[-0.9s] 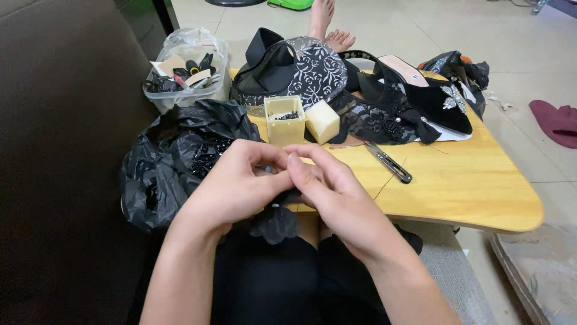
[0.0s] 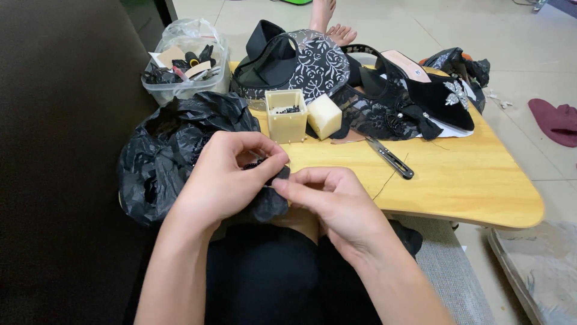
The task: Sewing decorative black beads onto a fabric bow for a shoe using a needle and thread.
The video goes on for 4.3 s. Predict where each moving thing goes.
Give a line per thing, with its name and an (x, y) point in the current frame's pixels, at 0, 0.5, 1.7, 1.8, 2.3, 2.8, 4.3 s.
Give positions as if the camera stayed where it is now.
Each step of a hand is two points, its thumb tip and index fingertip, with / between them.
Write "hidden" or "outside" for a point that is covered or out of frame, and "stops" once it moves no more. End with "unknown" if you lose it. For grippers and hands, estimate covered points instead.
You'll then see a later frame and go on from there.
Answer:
black beaded fabric bow: (268, 194) (262, 192) (310, 181) (313, 182) (316, 177) (317, 174) (262, 169)
sewing needle with black thread: (270, 187) hidden (329, 160) (331, 158) (335, 157) hidden hidden
left hand: (279, 163)/(283, 165) (274, 164)/(276, 169) (315, 178)/(319, 167) (320, 179)/(324, 167) (320, 178)/(323, 155) (319, 180)/(320, 148) (270, 140)/(278, 156)
right hand: (283, 189)/(276, 189) (345, 144)/(346, 123) (335, 161)/(332, 163) (340, 160)/(335, 159) (345, 161)/(339, 157) (338, 165)/(329, 157) (287, 169)/(282, 156)

